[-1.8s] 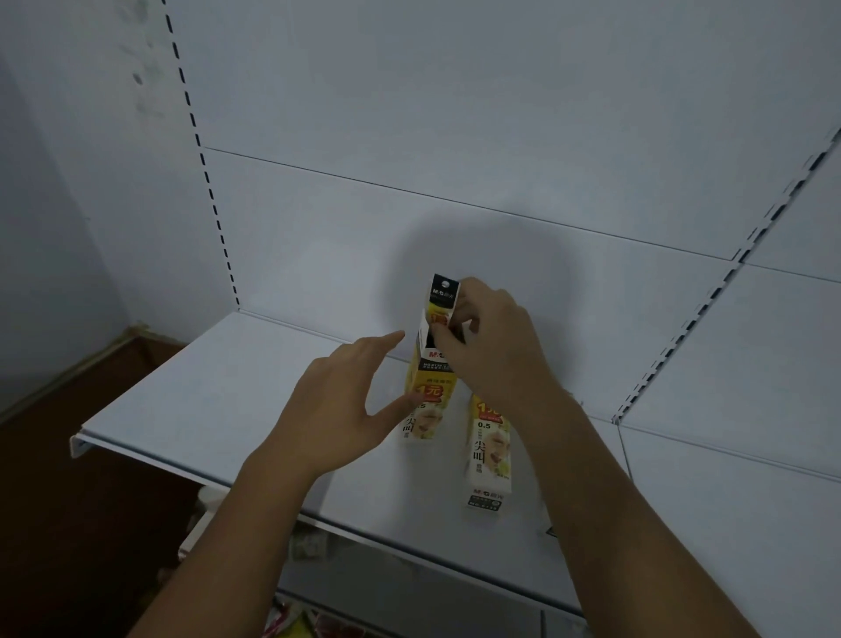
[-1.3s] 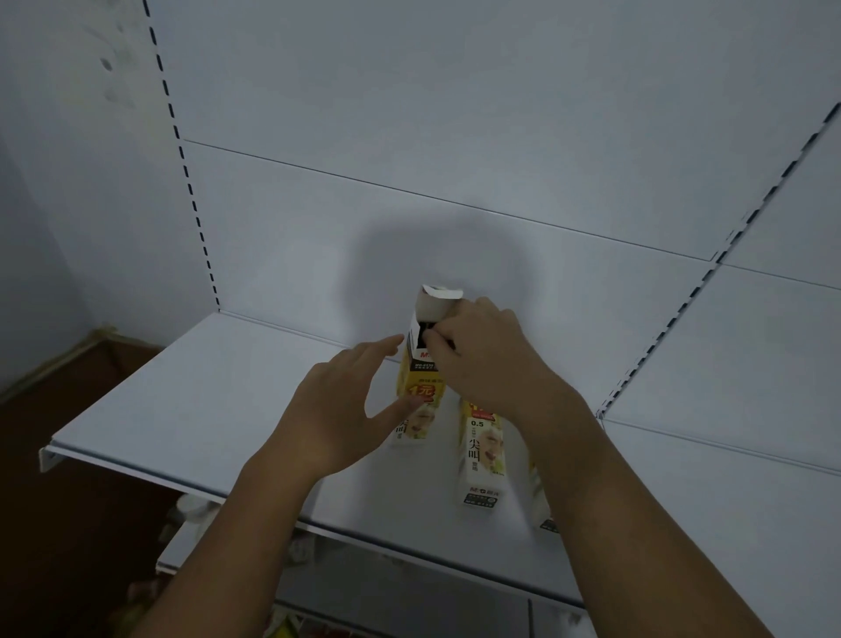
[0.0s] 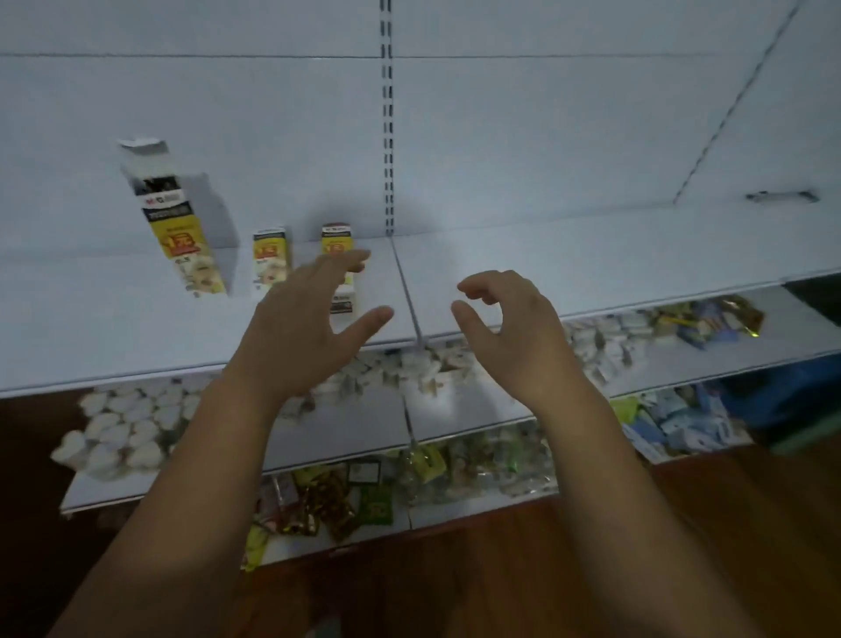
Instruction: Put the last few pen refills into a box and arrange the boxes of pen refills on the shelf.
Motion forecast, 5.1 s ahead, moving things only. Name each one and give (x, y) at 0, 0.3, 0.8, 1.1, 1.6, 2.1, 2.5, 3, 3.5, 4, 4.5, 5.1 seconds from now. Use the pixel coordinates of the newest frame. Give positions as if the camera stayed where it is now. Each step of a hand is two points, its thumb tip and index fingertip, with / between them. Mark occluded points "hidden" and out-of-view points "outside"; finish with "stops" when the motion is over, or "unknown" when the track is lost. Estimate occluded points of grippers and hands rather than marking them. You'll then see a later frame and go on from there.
bunch of pen refill packets: (782, 196) (782, 196) (782, 196) (782, 196) (782, 196) (782, 196) (782, 196) (782, 196) (789, 200) (805, 176) (815, 179) outside
left hand: (389, 309)/(369, 253) (646, 354)/(623, 294) outside outside outside outside outside (836, 196)/(806, 176) (818, 199)/(789, 193) (824, 179)/(813, 184) outside/(836, 175) outside
right hand: (457, 303)/(457, 288) (688, 360)/(679, 348) outside outside outside outside outside outside outside outside outside outside/(834, 256)

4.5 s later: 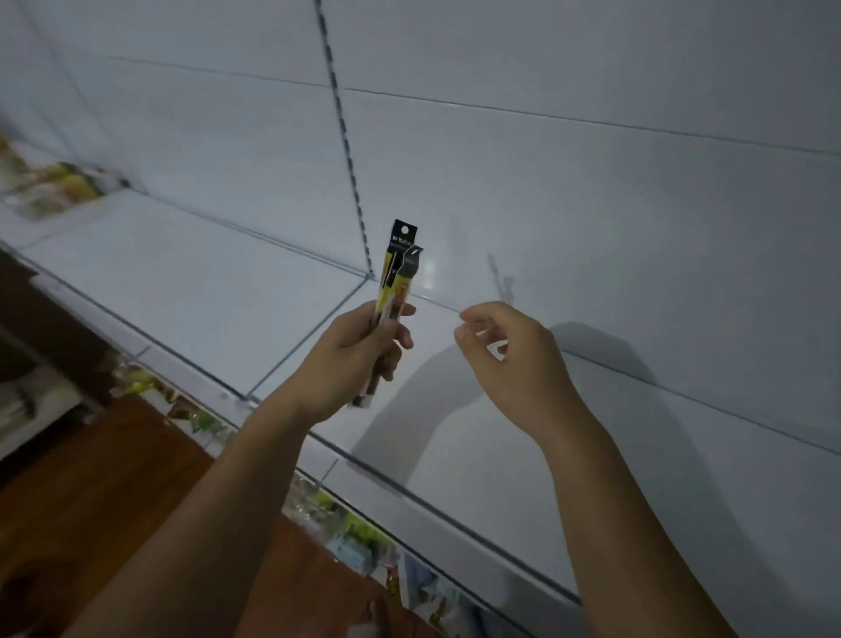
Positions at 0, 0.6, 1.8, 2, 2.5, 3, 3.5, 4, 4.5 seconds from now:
bunch of pen refill packets: (388, 305) outside outside outside outside outside outside outside outside
left hand: (391, 315)/(410, 314) outside outside outside outside outside outside outside outside
right hand: (461, 327)/(460, 316) (14, 342)/(23, 329) outside outside outside outside outside outside outside

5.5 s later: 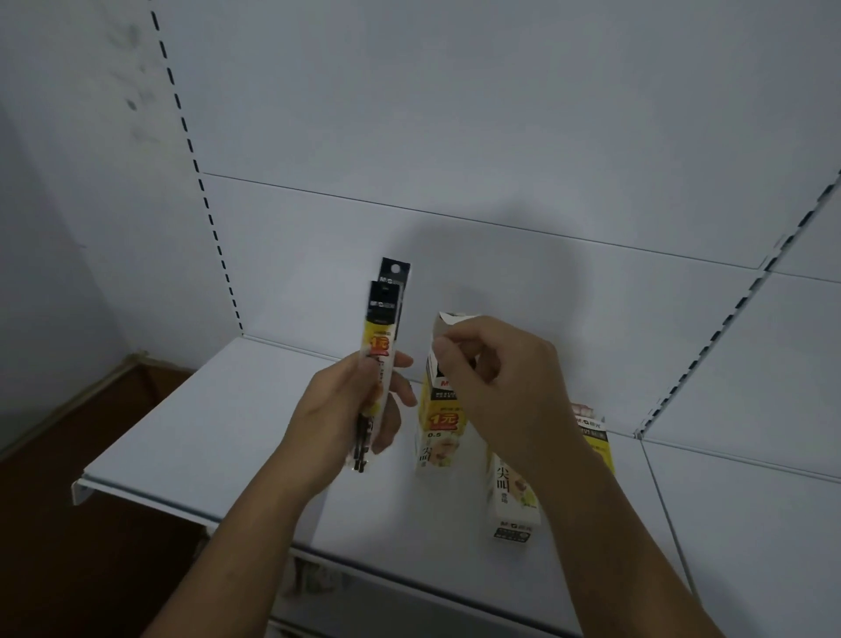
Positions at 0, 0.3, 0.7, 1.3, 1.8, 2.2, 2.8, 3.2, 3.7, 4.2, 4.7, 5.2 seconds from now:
bunch of pen refill packets: (378, 360) (425, 369) (397, 379) (396, 371) (374, 358) (449, 375) (549, 306) (474, 323) (460, 338) (451, 353) (448, 355) hidden
single pen refill packet: hidden (441, 393) (520, 337) (467, 330) hidden hidden hidden hidden hidden hidden hidden hidden
left hand: (377, 348)/(413, 366) (432, 377)/(450, 410) (388, 368)/(415, 397) (440, 393)/(429, 368) (365, 350)/(402, 366) (442, 367)/(454, 411) (466, 425)/(436, 356) (452, 416)/(442, 365) stops
right hand: (441, 340)/(438, 340) (435, 356)/(445, 373) (535, 301)/(523, 311) (442, 322)/(459, 345) (466, 332)/(463, 325) (437, 344)/(454, 362) (568, 263)/(566, 284) (459, 303)/(475, 316) (442, 338)/(461, 354) (442, 355)/(436, 339) (450, 357)/(436, 347) (456, 361)/(440, 363)

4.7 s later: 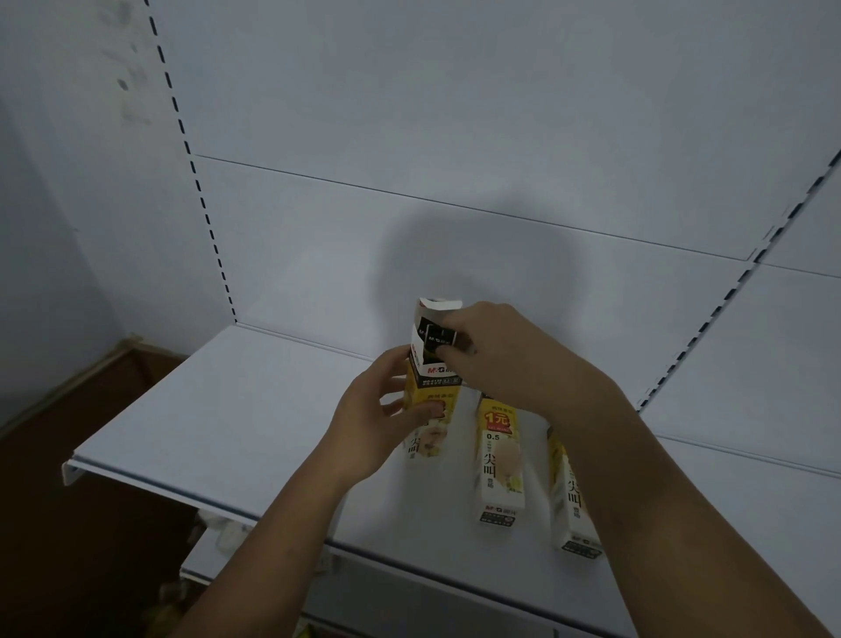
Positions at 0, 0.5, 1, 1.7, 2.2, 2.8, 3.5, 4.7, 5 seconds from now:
yellow and white refill box: (431, 403) (432, 403) (433, 403) (433, 403) (431, 401) (438, 399) (452, 400) (430, 396) (432, 396)
left hand: (439, 403)/(428, 355) (439, 403)/(428, 356) (439, 404)/(429, 356) (438, 403)/(429, 354) (437, 401)/(431, 349) (432, 369)/(432, 330) (433, 355)/(444, 347) (439, 362)/(435, 337) (447, 365)/(428, 342)
right hand: (439, 343)/(426, 333) (445, 347)/(429, 348) (443, 324)/(430, 312) (432, 337)/(439, 363) (436, 334)/(439, 360) (461, 358)/(453, 336) (471, 319)/(473, 305) (460, 352)/(447, 336) (459, 351)/(447, 333)

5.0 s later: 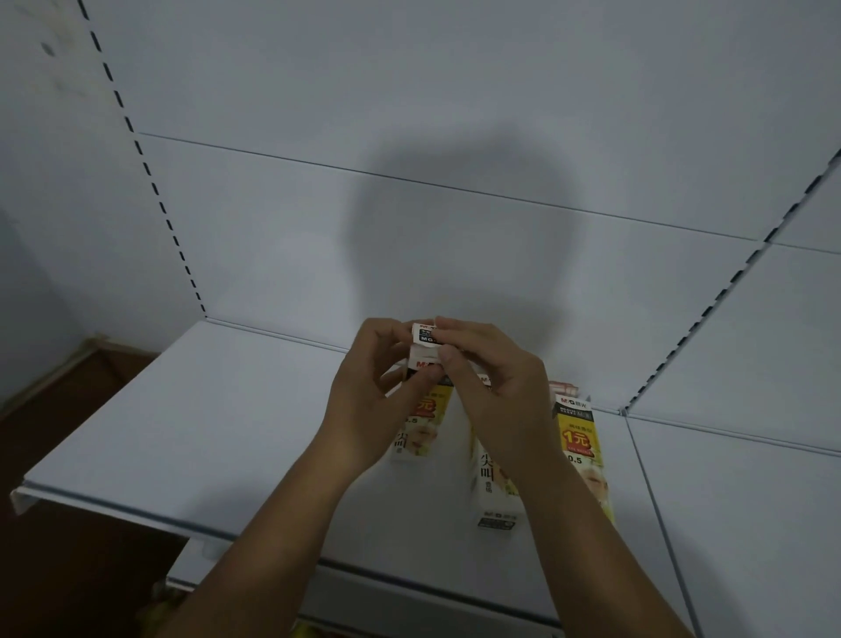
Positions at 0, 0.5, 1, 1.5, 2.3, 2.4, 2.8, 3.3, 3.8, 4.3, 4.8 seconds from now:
yellow and white refill box: (423, 404) (426, 403) (424, 400) (421, 401) (437, 347) (438, 337) (442, 330) stops
yellow and white refill box: (493, 474) (493, 474) (493, 474) (493, 474) (493, 474) (493, 474) (493, 474) (502, 443) (514, 424) (507, 420) (504, 430)
left hand: (439, 368)/(416, 343) (424, 360)/(411, 332) (419, 358)/(426, 351) (418, 362)/(427, 346) (431, 355)/(422, 299) (431, 347)/(423, 293) (430, 350)/(389, 285) (490, 415)/(468, 387) (502, 422)/(487, 354) (493, 410)/(473, 335) (491, 413)/(475, 344)
right hand: (451, 350)/(437, 331) (456, 355)/(437, 331) (459, 373)/(443, 348) (443, 381)/(436, 352) (479, 399)/(478, 379) (489, 400)/(483, 387) (482, 416)/(497, 378) (458, 447)/(514, 368) (512, 413)/(544, 361) (500, 401)/(520, 351) (497, 401)/(534, 358)

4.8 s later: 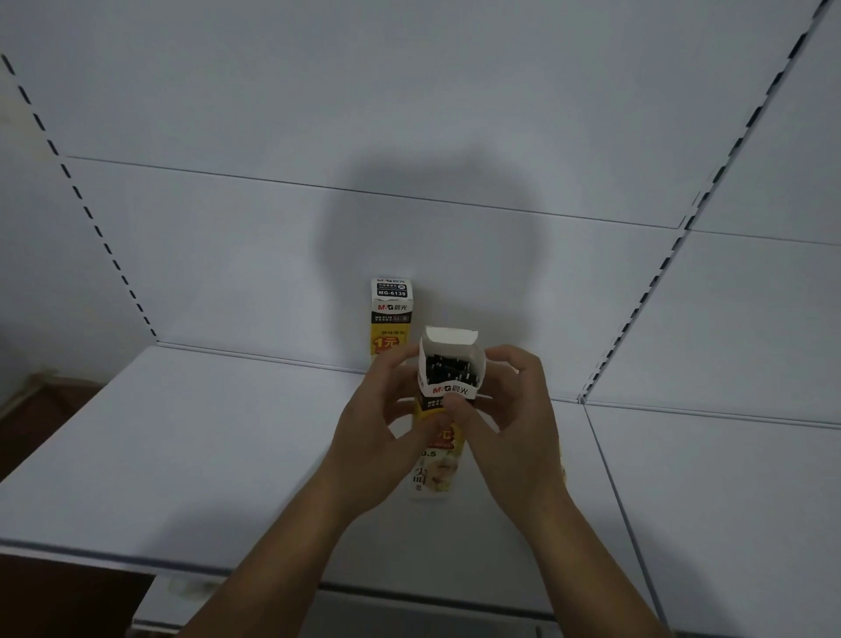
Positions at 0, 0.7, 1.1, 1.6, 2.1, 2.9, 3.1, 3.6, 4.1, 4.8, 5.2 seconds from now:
left hand: (444, 413)/(424, 346) (442, 430)/(431, 355) (443, 432)/(427, 359) (447, 431)/(431, 360) (440, 420)/(416, 350) (444, 380)/(450, 358) (442, 371)/(447, 358) (451, 388)/(448, 350) (431, 382)/(443, 356) (433, 380)/(443, 358) (431, 383)/(441, 368)
right hand: (448, 400)/(480, 355) (433, 424)/(431, 342) (424, 417)/(422, 326) (440, 417)/(425, 367) (481, 384)/(481, 348) (469, 385)/(456, 361) (474, 375)/(459, 363) (453, 349)/(434, 340) (463, 373)/(440, 357) (467, 370)/(442, 357) (461, 393)/(440, 365)

